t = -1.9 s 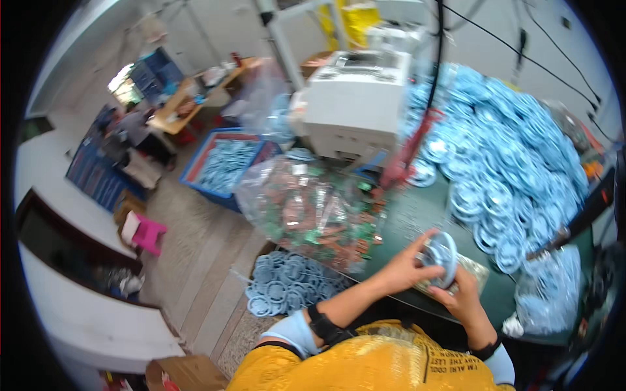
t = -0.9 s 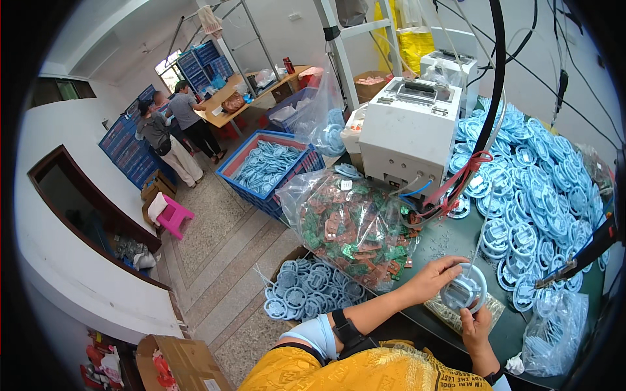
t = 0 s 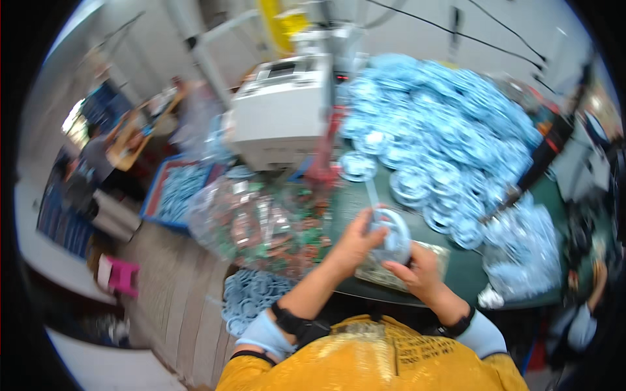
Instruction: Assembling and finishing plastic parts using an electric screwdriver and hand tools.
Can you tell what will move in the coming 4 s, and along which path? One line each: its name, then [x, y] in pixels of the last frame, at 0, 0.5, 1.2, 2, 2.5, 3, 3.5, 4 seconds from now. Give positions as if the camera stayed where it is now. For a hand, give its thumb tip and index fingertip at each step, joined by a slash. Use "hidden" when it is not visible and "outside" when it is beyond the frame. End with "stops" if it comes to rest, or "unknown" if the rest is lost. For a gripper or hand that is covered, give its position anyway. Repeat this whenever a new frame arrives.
assembled blue toy steering wheel with rod: [389, 238] [391, 237] [397, 233] [408, 239] [412, 229] [418, 235] [409, 249] [392, 239]
left hand: [385, 229]/[386, 206] [389, 224]/[391, 206] [400, 235]/[397, 207] [388, 232]/[394, 198] [399, 239]/[402, 200] [409, 224]/[399, 188] [390, 261]/[383, 225] [377, 255]/[382, 233]
right hand: [382, 267]/[391, 250] [382, 264]/[401, 254] [399, 256]/[409, 255] [415, 233]/[400, 243] [415, 237]/[404, 251] [442, 228]/[425, 244] [438, 240]/[430, 253] [394, 275]/[407, 270]

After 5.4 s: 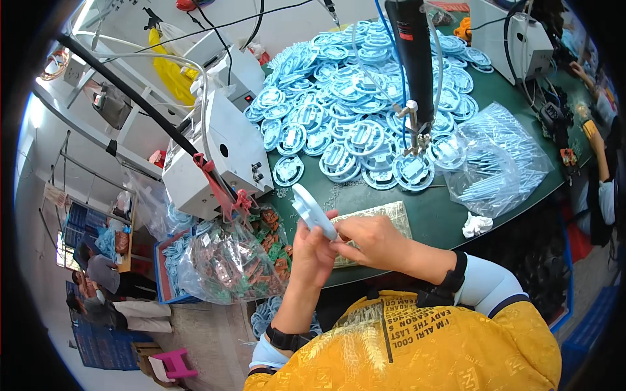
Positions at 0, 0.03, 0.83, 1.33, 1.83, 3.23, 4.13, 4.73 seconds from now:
assembled blue toy steering wheel with rod: [314, 213] [315, 214] [342, 208] [322, 186] [307, 157] [342, 197] [289, 309] hidden
left hand: [315, 227]/[319, 207] [318, 229]/[317, 207] [350, 231]/[331, 198] [321, 214]/[321, 183] [295, 168]/[324, 165] [329, 217]/[306, 185] [286, 309]/[288, 296] [309, 266]/[305, 255]
right hand: [333, 251]/[340, 233] [337, 253]/[344, 235] [350, 244]/[347, 229] [329, 233]/[330, 219] [304, 195]/[324, 186] [360, 191]/[353, 187] [349, 240]/[344, 230] [354, 162]/[347, 141]

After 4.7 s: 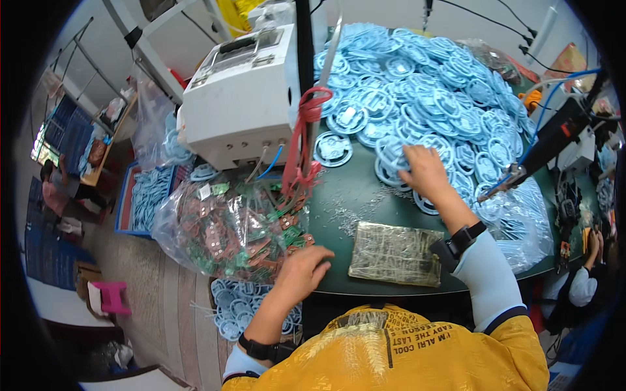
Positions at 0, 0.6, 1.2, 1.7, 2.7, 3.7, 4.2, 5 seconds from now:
blue plastic wheel base half: [394, 156] [412, 240] [417, 243] [415, 243] [420, 247] [414, 249] stops
small brown and green circuit board: hidden hidden [373, 244] [373, 234] [377, 252] [405, 247] stops
left hand: [327, 266]/[328, 253] [307, 246]/[304, 237] [366, 230]/[366, 230] [368, 251]/[373, 237] [372, 255]/[379, 247] [399, 250]/[407, 244] [399, 246]/[406, 240] [399, 254]/[406, 247]
right hand: [403, 173]/[406, 149] [429, 236]/[424, 241] [432, 243]/[426, 236] [429, 242]/[425, 234] [434, 252]/[436, 238] [423, 248]/[424, 232] stops

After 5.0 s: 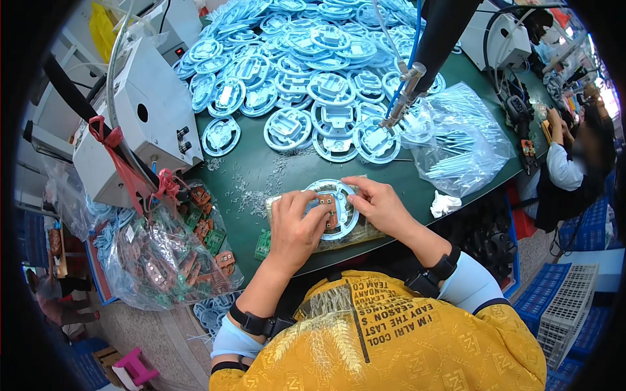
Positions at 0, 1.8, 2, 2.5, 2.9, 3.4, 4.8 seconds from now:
thin light blue plastic rod: hidden hidden hidden [372, 197] [359, 206] [386, 203] [388, 203]
left hand: [325, 216]/[327, 207] [322, 228]/[324, 209] [319, 232]/[320, 210] [339, 241]/[327, 206] stops
right hand: [350, 199]/[344, 181] [451, 151]/[451, 150] [456, 152]/[457, 155] [387, 202]/[373, 188] [365, 213]/[363, 207] [366, 210]/[366, 204] [409, 37]/[407, 14]

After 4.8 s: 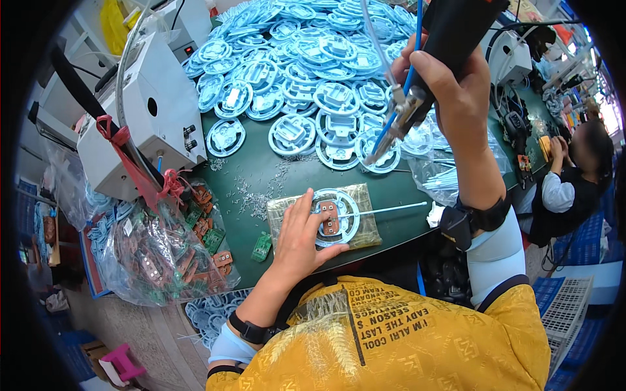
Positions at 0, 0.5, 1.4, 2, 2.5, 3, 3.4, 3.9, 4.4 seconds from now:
black electric screwdriver: [450, 44] [423, 75] [413, 51] [397, 54] [441, 75] [436, 96] [484, 83] [441, 99] [469, 81]
left hand: [338, 245]/[331, 215] [334, 231]/[328, 212] [331, 247]/[328, 216] stops
right hand: [418, 54]/[416, 31] [367, 108]/[370, 53] [351, 78]/[361, 30] [335, 93]/[344, 57] [359, 121]/[369, 45] [356, 144]/[366, 86] [405, 112]/[411, 43] [365, 140]/[374, 76] [390, 113]/[400, 60]

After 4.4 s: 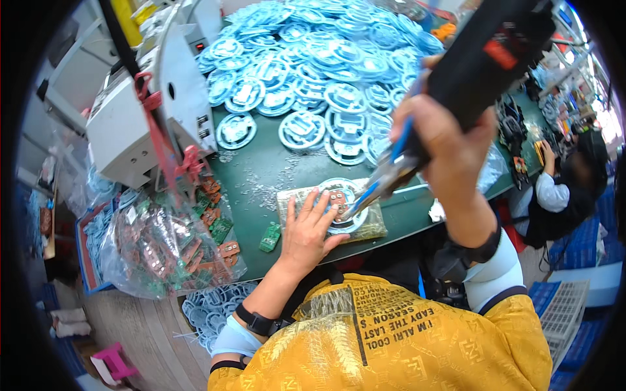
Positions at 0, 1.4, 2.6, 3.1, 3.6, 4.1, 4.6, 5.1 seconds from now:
blue plastic wheel cover half: [236, 130] hidden [312, 164] [327, 176] [337, 209] [340, 205] stops
small brown and green circuit board: [337, 203] [339, 216] [339, 216] [339, 216] hidden hidden hidden hidden
thin light blue plastic rod: [403, 190] [380, 196] [404, 193] stops
black electric screwdriver: [474, 78] [467, 38] stops
left hand: [343, 238]/[336, 207] [260, 114]/[246, 108] [302, 191]/[290, 177] [308, 189]/[307, 179] [317, 215]/[319, 204] [322, 210]/[324, 199] [322, 210]/[324, 199] [328, 208]/[324, 201]
right hand: [413, 101]/[420, 61] [383, 199]/[383, 186] [316, 198]/[328, 132] [339, 207]/[331, 140] [363, 234]/[325, 184] [369, 229]/[326, 182] [369, 229]/[326, 185] [362, 237]/[330, 188]

